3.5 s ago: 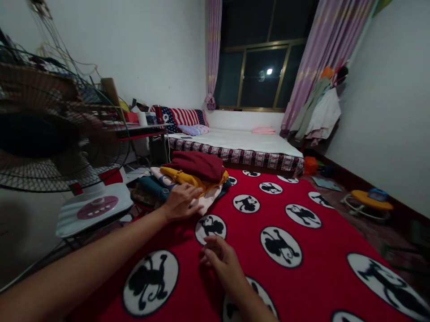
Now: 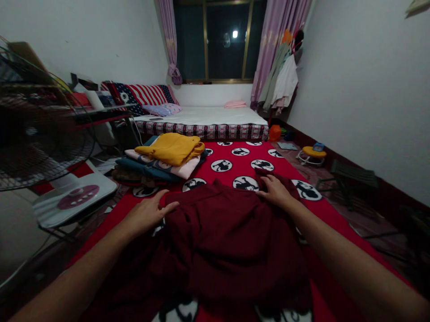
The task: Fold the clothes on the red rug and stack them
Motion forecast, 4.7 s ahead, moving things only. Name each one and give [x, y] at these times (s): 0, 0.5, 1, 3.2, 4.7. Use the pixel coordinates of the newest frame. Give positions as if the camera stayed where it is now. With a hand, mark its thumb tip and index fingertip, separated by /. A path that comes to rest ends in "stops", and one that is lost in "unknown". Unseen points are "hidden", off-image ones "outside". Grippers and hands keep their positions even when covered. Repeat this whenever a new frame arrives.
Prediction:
maroon sweatshirt: [222, 243] [230, 242] [232, 235] [240, 227] [226, 227]
left hand: [176, 201]/[168, 192] [202, 221]/[201, 198] [194, 172]/[199, 175] [206, 243]/[214, 234] [202, 181]/[204, 174]
right hand: [257, 191]/[259, 181] [246, 199]/[246, 181] [269, 176]/[259, 178] [305, 226]/[294, 218] [248, 184]/[252, 170]

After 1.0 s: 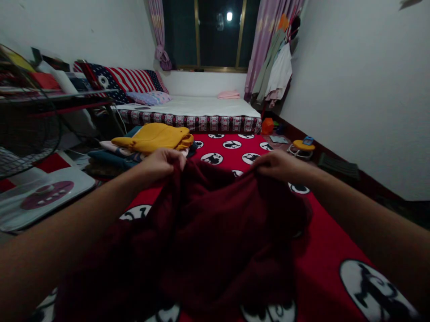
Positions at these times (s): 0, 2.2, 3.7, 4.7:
maroon sweatshirt: [218, 233] [227, 224] [215, 222] [224, 184]
left hand: [178, 166]/[184, 170] [189, 244]/[199, 233] [190, 175]/[192, 168] [210, 169]/[214, 164]
right hand: [259, 170]/[249, 172] [293, 221]/[283, 213] [238, 178]/[243, 164] [248, 170]/[245, 159]

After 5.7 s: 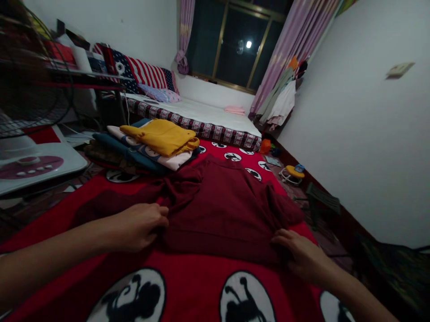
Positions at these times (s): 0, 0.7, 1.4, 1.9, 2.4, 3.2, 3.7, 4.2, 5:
maroon sweatshirt: [222, 210] [229, 212] [223, 212] [213, 212] [208, 208] stops
left hand: [158, 229]/[161, 234] [222, 208]/[220, 192] [221, 207]/[221, 193] [205, 178]/[211, 174] [182, 159]/[182, 161] [185, 192]/[189, 184] [179, 194]/[184, 188] stops
right hand: [291, 251]/[273, 243] [257, 186]/[263, 179] [235, 182]/[234, 175] [217, 191]/[217, 183] [217, 191]/[216, 184] [217, 192]/[214, 186] [218, 193]/[215, 187] [218, 196]/[215, 189] [224, 191]/[222, 184]

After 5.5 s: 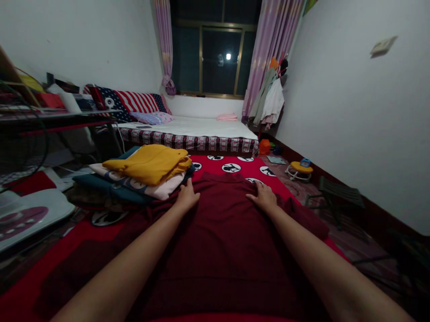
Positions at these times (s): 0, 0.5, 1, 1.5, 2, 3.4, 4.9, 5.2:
maroon sweatshirt: [222, 241] [224, 211] [219, 217] [226, 224] [225, 247] [225, 248] [219, 247] [219, 250]
left hand: [198, 193]/[190, 180] [202, 177]/[199, 164] [150, 263]/[177, 241] [136, 275]/[158, 273] [220, 229]/[221, 212] [221, 224]/[218, 208] stops
right hand: [247, 193]/[256, 181] [251, 171]/[252, 162] [295, 272]/[264, 251] [324, 263]/[302, 263] [241, 199]/[237, 192] [222, 184]/[221, 181] [199, 182]/[197, 177] [195, 186]/[193, 186]

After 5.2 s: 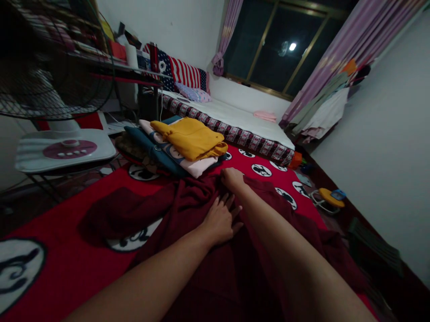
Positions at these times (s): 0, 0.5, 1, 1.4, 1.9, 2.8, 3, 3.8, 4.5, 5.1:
maroon sweatshirt: [236, 250] [235, 248] [229, 255] [229, 255] [225, 252] [272, 272] [280, 273] [260, 266] [263, 263] [259, 251]
left hand: [243, 225]/[243, 207] [242, 222]/[241, 202] [227, 206]/[227, 190] [217, 204]/[224, 196] [162, 196]/[166, 190] [301, 251]/[328, 253] [256, 247]/[269, 243] [185, 250]/[200, 244] [239, 310]/[244, 301] outside/[263, 319]
right hand: [224, 176]/[222, 175] [226, 174]/[222, 170] [231, 205]/[226, 195] [233, 221]/[228, 213] [233, 222]/[228, 215] unknown

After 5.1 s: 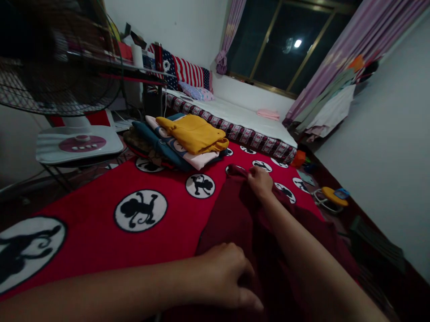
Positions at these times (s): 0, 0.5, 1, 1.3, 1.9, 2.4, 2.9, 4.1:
maroon sweatshirt: [255, 237] [254, 234] [254, 242] [267, 246] [266, 250] [268, 249] [267, 253] [276, 250]
left hand: [264, 311]/[256, 292] [248, 229]/[248, 205] [247, 226]/[242, 205] [247, 227]/[242, 205] [246, 227]/[242, 205] [245, 226]/[242, 206] [244, 226]/[240, 205] [236, 227]/[239, 212]
right hand: [251, 174]/[249, 171] [248, 156]/[245, 157] [235, 166]/[234, 164] [267, 186]/[264, 183] [280, 191]/[281, 191] [270, 197]/[268, 190] [266, 235]/[261, 223] [266, 269]/[252, 265]

